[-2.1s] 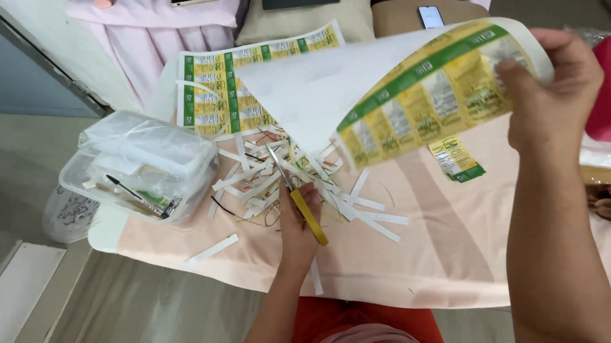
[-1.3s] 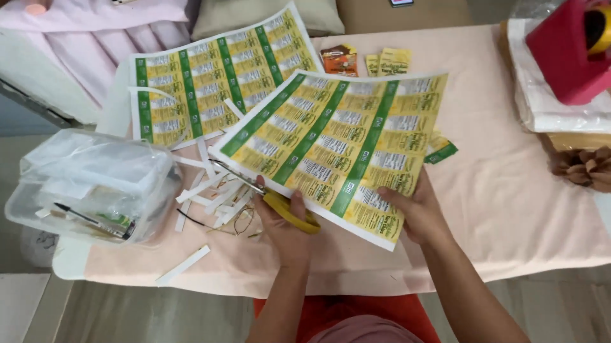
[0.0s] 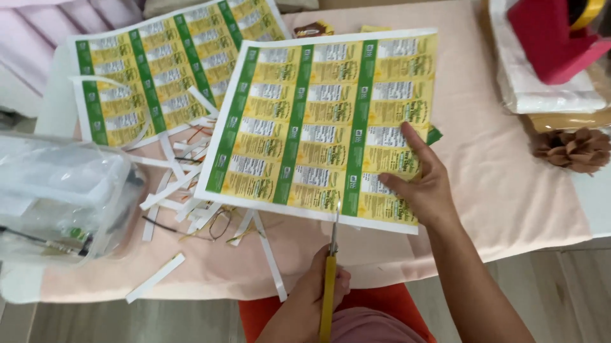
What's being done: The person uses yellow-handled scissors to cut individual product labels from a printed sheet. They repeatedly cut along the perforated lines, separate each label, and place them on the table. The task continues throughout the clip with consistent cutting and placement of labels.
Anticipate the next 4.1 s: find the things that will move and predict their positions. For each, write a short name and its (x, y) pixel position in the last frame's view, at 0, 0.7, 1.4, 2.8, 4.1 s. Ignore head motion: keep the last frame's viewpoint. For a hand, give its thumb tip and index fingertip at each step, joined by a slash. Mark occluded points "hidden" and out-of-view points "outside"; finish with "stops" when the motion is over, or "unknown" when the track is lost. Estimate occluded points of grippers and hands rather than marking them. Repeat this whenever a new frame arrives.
yellow-handled scissors: (331, 262) (336, 262) (336, 257) (338, 257) (341, 238)
printed yellow and green label sheet: (305, 127) (308, 109) (309, 110) (310, 141) (304, 150)
left hand: (348, 277)/(345, 250) (354, 276)/(341, 237) (351, 273)/(342, 236) (351, 272)/(346, 241) (357, 248)/(359, 258)
right hand: (382, 176)/(406, 125) (389, 176)/(418, 125) (389, 178)/(416, 127) (382, 183)/(402, 136) (382, 188)/(397, 141)

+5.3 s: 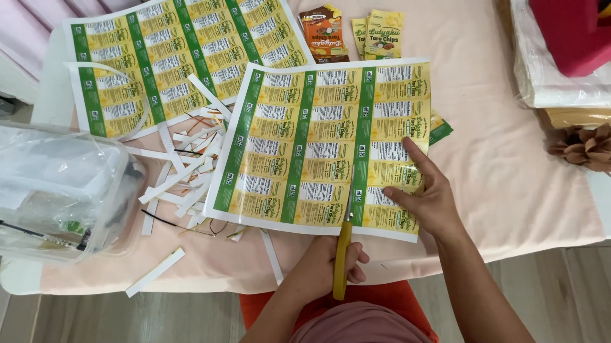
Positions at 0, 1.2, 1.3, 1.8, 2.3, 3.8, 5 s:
yellow-handled scissors: (346, 231) (350, 225) (352, 229) (357, 225) (358, 226) (359, 209) (363, 200)
printed yellow and green label sheet: (305, 147) (301, 159) (307, 161) (306, 169) (307, 171) (305, 177) (304, 185)
left hand: (361, 244)/(366, 263) (365, 239)/(367, 264) (366, 245)/(367, 268) (371, 239)/(376, 252) (374, 241)/(375, 259) (374, 226)/(364, 196) (375, 221)/(362, 191)
right hand: (386, 192)/(405, 142) (404, 158)/(414, 123) (407, 144)/(413, 111) (398, 158)/(409, 117) (400, 161)/(411, 120) (398, 169)/(409, 126) (413, 129)/(425, 91)

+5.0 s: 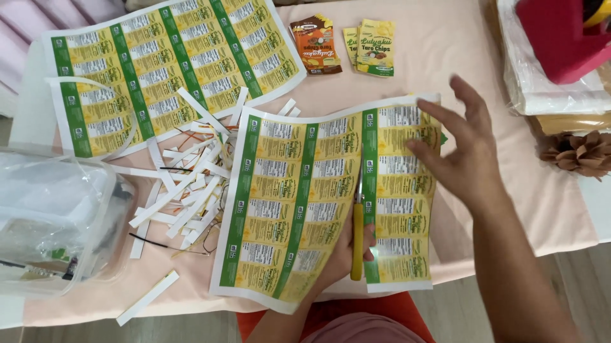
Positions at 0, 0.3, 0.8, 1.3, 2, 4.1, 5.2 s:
yellow-handled scissors: (359, 212) (365, 218) (371, 223) (371, 222) (372, 210) (347, 258) (328, 259)
printed yellow and green label sheet: (300, 202) (304, 209) (304, 212) (302, 210) (302, 210) (277, 224) (277, 224)
left hand: (372, 234)/(358, 202) (370, 240)/(373, 226) (361, 236)/(375, 223) (362, 227)/(379, 227) (363, 212)/(382, 218) (375, 274)/(347, 212) (346, 271)/(319, 213)
right hand: (409, 144)/(421, 106) (370, 121)/(357, 112) (386, 145)/(355, 133) (392, 150)/(359, 135) (390, 153)/(358, 131) unknown

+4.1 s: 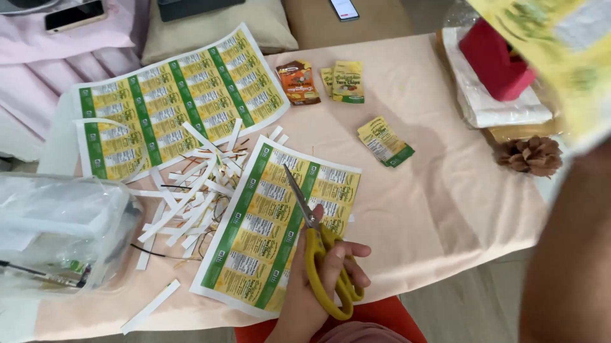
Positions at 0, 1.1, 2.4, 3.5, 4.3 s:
yellow-handled scissors: (320, 238) (308, 246) (297, 242) (296, 239) (295, 236)
strip of yellow and green labels: hidden (348, 153) (336, 165) (335, 178) (338, 183)
left hand: (340, 245)/(320, 204) (323, 253)/(299, 209) (308, 253)/(286, 208) (309, 250)/(304, 235) (309, 244)/(284, 197)

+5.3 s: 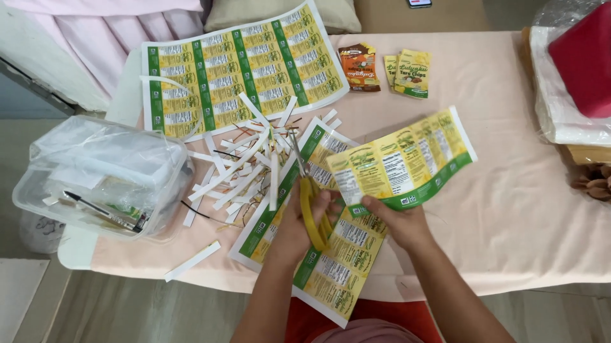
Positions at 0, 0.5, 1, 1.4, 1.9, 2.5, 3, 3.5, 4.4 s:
yellow-handled scissors: (307, 189) (292, 175) (334, 201) (364, 245) (370, 232) (367, 231) (368, 231) (373, 224) (374, 221)
strip of yellow and green labels: (401, 164) (361, 173) (363, 142) (373, 153) (361, 159) (360, 159) (359, 160) (352, 170) (346, 178)
thin white paper trimming: (274, 181) (293, 195) (312, 209) (327, 221) stops
left hand: (327, 191)/(320, 180) (330, 176)/(289, 149) (355, 213)/(338, 185) (374, 260)/(367, 227) (364, 251)/(366, 206) (360, 255)/(365, 207) (359, 255)/(365, 207) (371, 246)/(372, 216) (384, 236)/(379, 193)
right hand: (362, 205)/(369, 179) (402, 189)/(403, 159) (394, 178)/(407, 161) (402, 173)/(410, 155) (396, 180)/(400, 164) (394, 180)/(398, 164) (393, 182)/(397, 167) (387, 191)/(391, 177) (400, 187)/(403, 165)

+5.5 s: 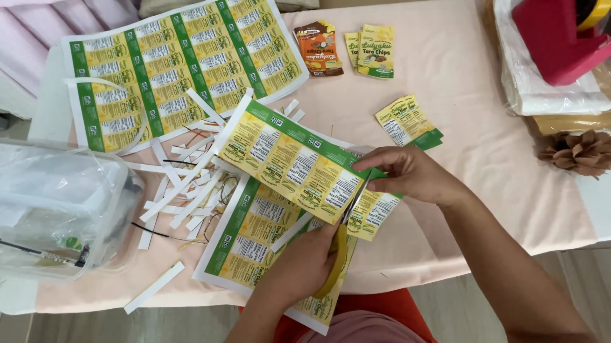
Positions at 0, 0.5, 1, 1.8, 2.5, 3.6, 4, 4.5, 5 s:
yellow-handled scissors: (342, 232) (341, 232) (342, 230) (272, 208) (267, 200) (341, 222) stops
strip of yellow and green labels: (294, 160) (294, 162) (297, 169) (299, 146) (284, 149) (446, 141) (441, 148) stops
single taro chips label: (374, 208) (374, 209) (376, 216) (374, 228) (410, 125) hidden hidden hidden hidden
left hand: (337, 253)/(343, 236) (336, 255)/(345, 217) (337, 253)/(344, 235) (273, 198)/(280, 183) (292, 201)/(259, 173) (358, 236)/(336, 185) (353, 238)/(330, 186) (351, 235)/(330, 184) (350, 235)/(330, 186)
right hand: (370, 187)/(354, 167) (368, 189)/(353, 169) (369, 193)/(353, 171) (367, 206)/(353, 179) (426, 118)/(432, 110) (369, 155)/(383, 138) (362, 157)/(374, 144) stops

